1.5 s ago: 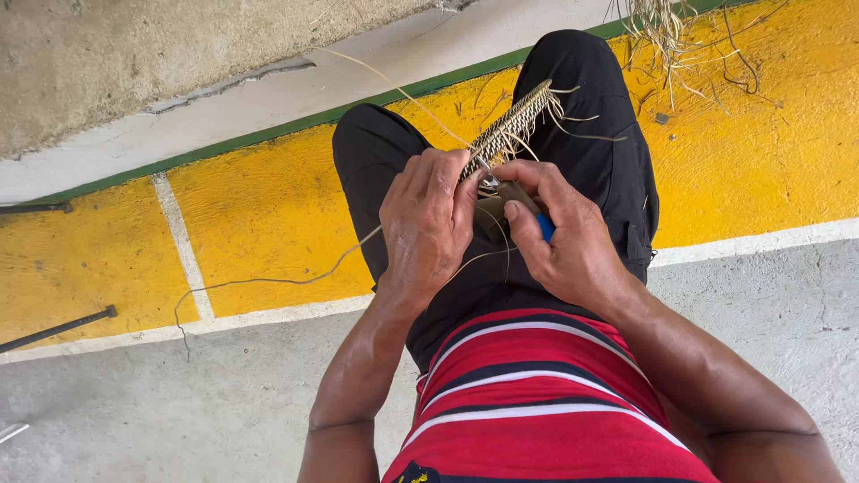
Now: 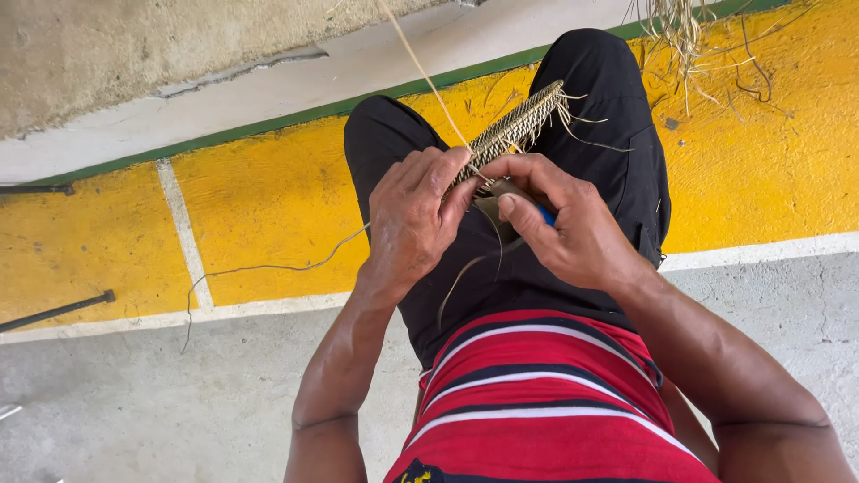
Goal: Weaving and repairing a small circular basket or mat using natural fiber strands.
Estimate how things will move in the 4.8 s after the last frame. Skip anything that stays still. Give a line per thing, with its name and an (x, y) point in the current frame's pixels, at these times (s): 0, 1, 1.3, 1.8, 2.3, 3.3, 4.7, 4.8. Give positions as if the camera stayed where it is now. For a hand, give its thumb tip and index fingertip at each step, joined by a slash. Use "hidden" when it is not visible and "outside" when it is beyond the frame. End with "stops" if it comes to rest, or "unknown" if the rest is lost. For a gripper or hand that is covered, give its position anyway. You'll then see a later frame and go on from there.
round woven fiber mat: (507, 137) (502, 128) (503, 133) (504, 133) (494, 123) (498, 126) (497, 119) (485, 122)
blue-handled awl: (541, 212) hidden hidden (533, 217) hidden hidden hidden (531, 245)
left hand: (474, 184)/(466, 151) (481, 180)/(465, 145) (480, 181)/(468, 146) (480, 181)/(469, 151) (471, 175)/(457, 142) (476, 179)/(469, 142) (471, 159)/(460, 124) (470, 167)/(460, 129)
right hand: (504, 202)/(491, 166) (510, 203)/(485, 157) (503, 208)/(481, 161) (504, 212)/(491, 174) (498, 200)/(480, 158) (496, 204)/(478, 166) (513, 210)/(491, 171) (532, 256)/(511, 215)

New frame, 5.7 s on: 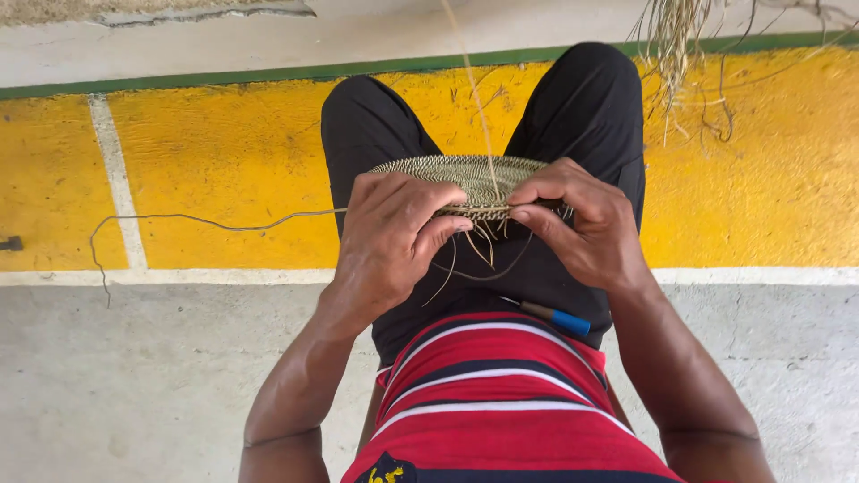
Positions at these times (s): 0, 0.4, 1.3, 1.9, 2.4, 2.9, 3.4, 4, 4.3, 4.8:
round woven fiber mat: (467, 182) (465, 193) (457, 184) (474, 180) (488, 131) (489, 129) (495, 122) (496, 119) (493, 133) (487, 162)
pale fiber weaving strand: (474, 87) (474, 87) (474, 87) (515, 141) (535, 89) (563, 17) outside outside (626, 23) (506, 234)
left hand: (467, 226)/(459, 195) (468, 239)/(451, 224) (484, 208)/(447, 204) (477, 181)/(492, 162) (504, 88)/(523, 80) (512, 79)/(532, 61) (516, 39)/(535, 30) (521, 55)/(540, 39) (520, 95)/(540, 68) (498, 179)/(497, 169)
right hand: (511, 222)/(514, 205) (513, 239)/(506, 224) (507, 209)/(502, 197) (514, 104)/(518, 105) outside (569, 104)/(590, 100) (558, 84)/(581, 76) (553, 77)/(575, 82) (537, 109)/(552, 105) (525, 167)/(507, 156)

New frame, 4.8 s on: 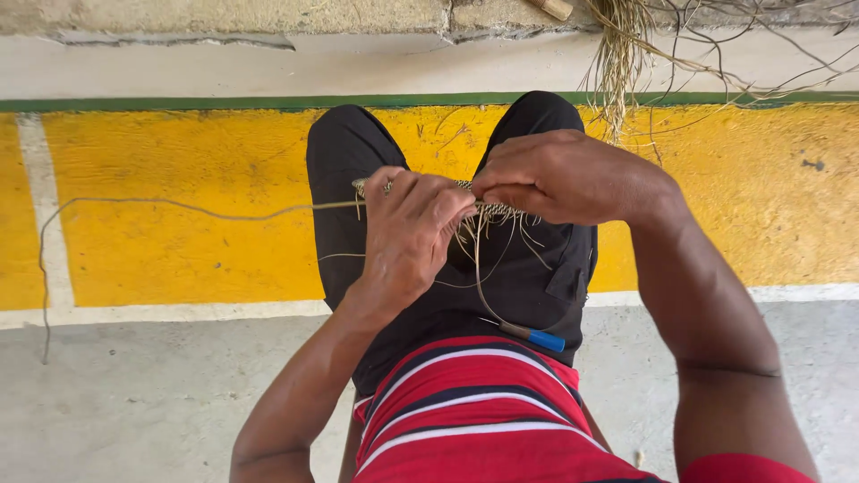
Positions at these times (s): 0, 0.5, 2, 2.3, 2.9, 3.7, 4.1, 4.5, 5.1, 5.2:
round woven fiber mat: (459, 196) (467, 200) (476, 183) (475, 193) (457, 190) (455, 181) (451, 183) stops
pale fiber weaving strand: (478, 262) (529, 152) (462, 109) (505, 142) outside (565, 48) (515, 86) (503, 117) (500, 117) (506, 111)
left hand: (470, 210)/(469, 202) (467, 204)/(467, 197) (455, 172)/(480, 158) (458, 174)/(480, 163) (443, 171)/(467, 161) (443, 158)/(457, 140) (446, 163)/(462, 144) (447, 166)/(459, 148) (448, 169)/(462, 152) (448, 172)/(461, 155)
right hand: (493, 201)/(476, 190) (551, 74)/(546, 66) outside (481, 118)/(475, 112) outside (482, 182)/(493, 173) (467, 189)/(479, 175) stops

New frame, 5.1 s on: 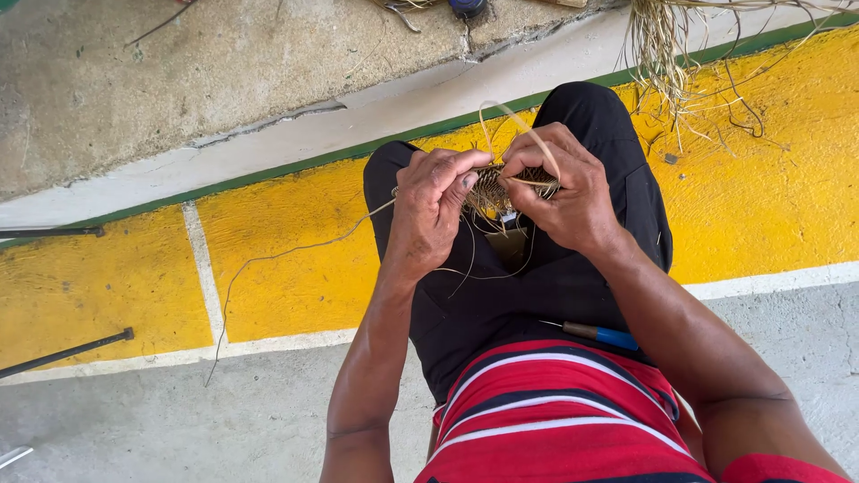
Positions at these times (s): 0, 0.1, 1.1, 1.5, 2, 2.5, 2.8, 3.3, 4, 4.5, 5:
round woven fiber mat: (483, 188) (483, 188) (487, 202) (488, 198) (497, 199) (495, 191) (484, 192) (479, 199) (484, 200) (497, 200) (494, 203)
pale fiber weaving strand: (513, 115) (517, 109) (492, 147) (509, 221) (443, 130) (477, 114) (499, 104) (526, 132) (537, 238) (501, 258) (462, 152)
left hand: (476, 172)/(487, 155) (477, 175)/(487, 157) (486, 208)/(500, 172) (483, 203)/(498, 183) (474, 195)/(494, 179) (470, 183)/(484, 170) (469, 178)/(480, 163) (477, 188)/(488, 167) (480, 195)/(491, 174) (476, 206)/(492, 187) (475, 198)/(487, 180)
right hand: (507, 183)/(511, 170) (503, 184)/(509, 172) (485, 120)/(489, 108) (500, 178)/(488, 167) outside unknown

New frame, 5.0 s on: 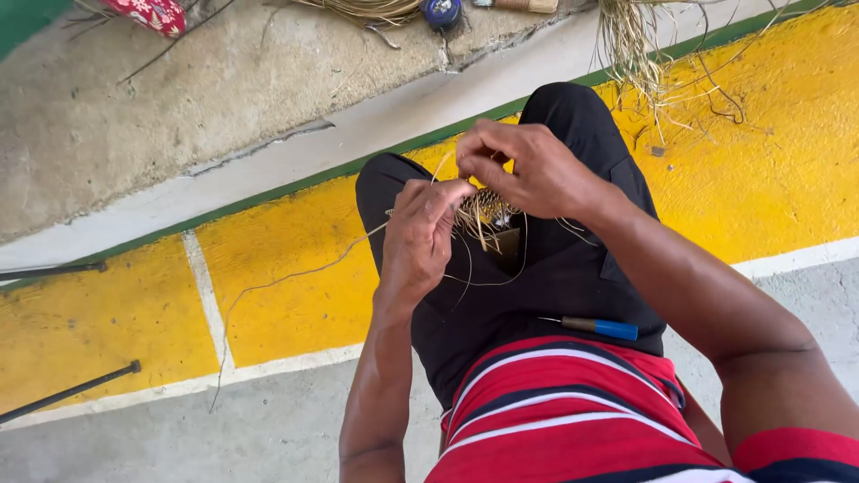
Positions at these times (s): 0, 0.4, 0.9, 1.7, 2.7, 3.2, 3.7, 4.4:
round woven fiber mat: (478, 207) (477, 203) (470, 190) (459, 200) (470, 198) (479, 198) (481, 200) (475, 208)
pale fiber weaving strand: (443, 161) (447, 142) (454, 135) (468, 122) (490, 252) (449, 154) (449, 156) (427, 137)
left hand: (459, 203)/(469, 186) (456, 203)/(463, 188) (438, 185)/(446, 169) (441, 187)/(450, 167) (452, 204)/(465, 182) (450, 198)/(460, 182) (450, 202)/(458, 186) (432, 230)/(415, 198)
right hand: (466, 155)/(464, 146) outside/(387, 20) unknown

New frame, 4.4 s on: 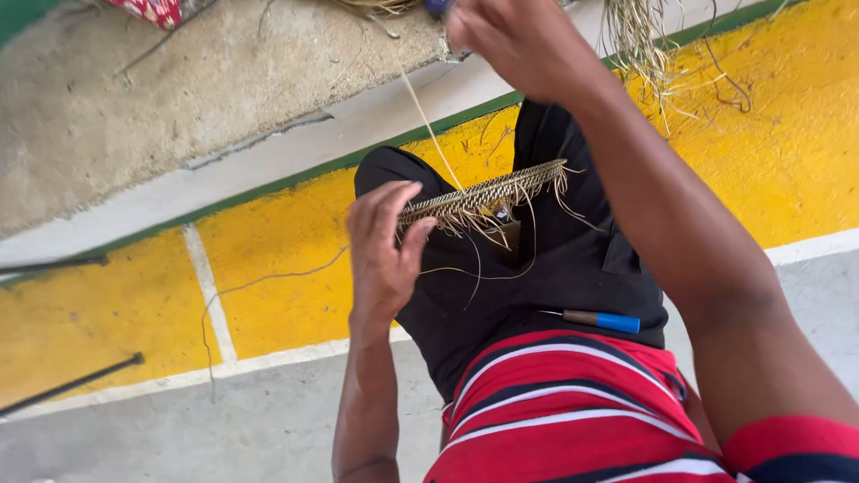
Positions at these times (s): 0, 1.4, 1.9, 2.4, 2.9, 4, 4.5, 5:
round woven fiber mat: (478, 196) (457, 215) (457, 212) (461, 215) (473, 205) (480, 191) (470, 175) (465, 178)
pale fiber weaving strand: (427, 123) (439, 155) (439, 155) (439, 155) (439, 155) (481, 99) (477, 92) (473, 85)
left hand: (435, 219)/(417, 187) (437, 256)/(425, 248) (437, 236)/(422, 231) (437, 215)/(430, 210) (475, 253)/(460, 226) (482, 196)/(475, 173) (462, 173)/(470, 141) (460, 174)/(467, 137)
right hand: (455, 27)/(457, 39) (517, 237)/(497, 226) (514, 234)/(489, 222) (515, 224)/(479, 219) (524, 225)/(520, 179) (493, 118)/(511, 149) (691, 145)/(662, 129) (492, 175)/(502, 168)

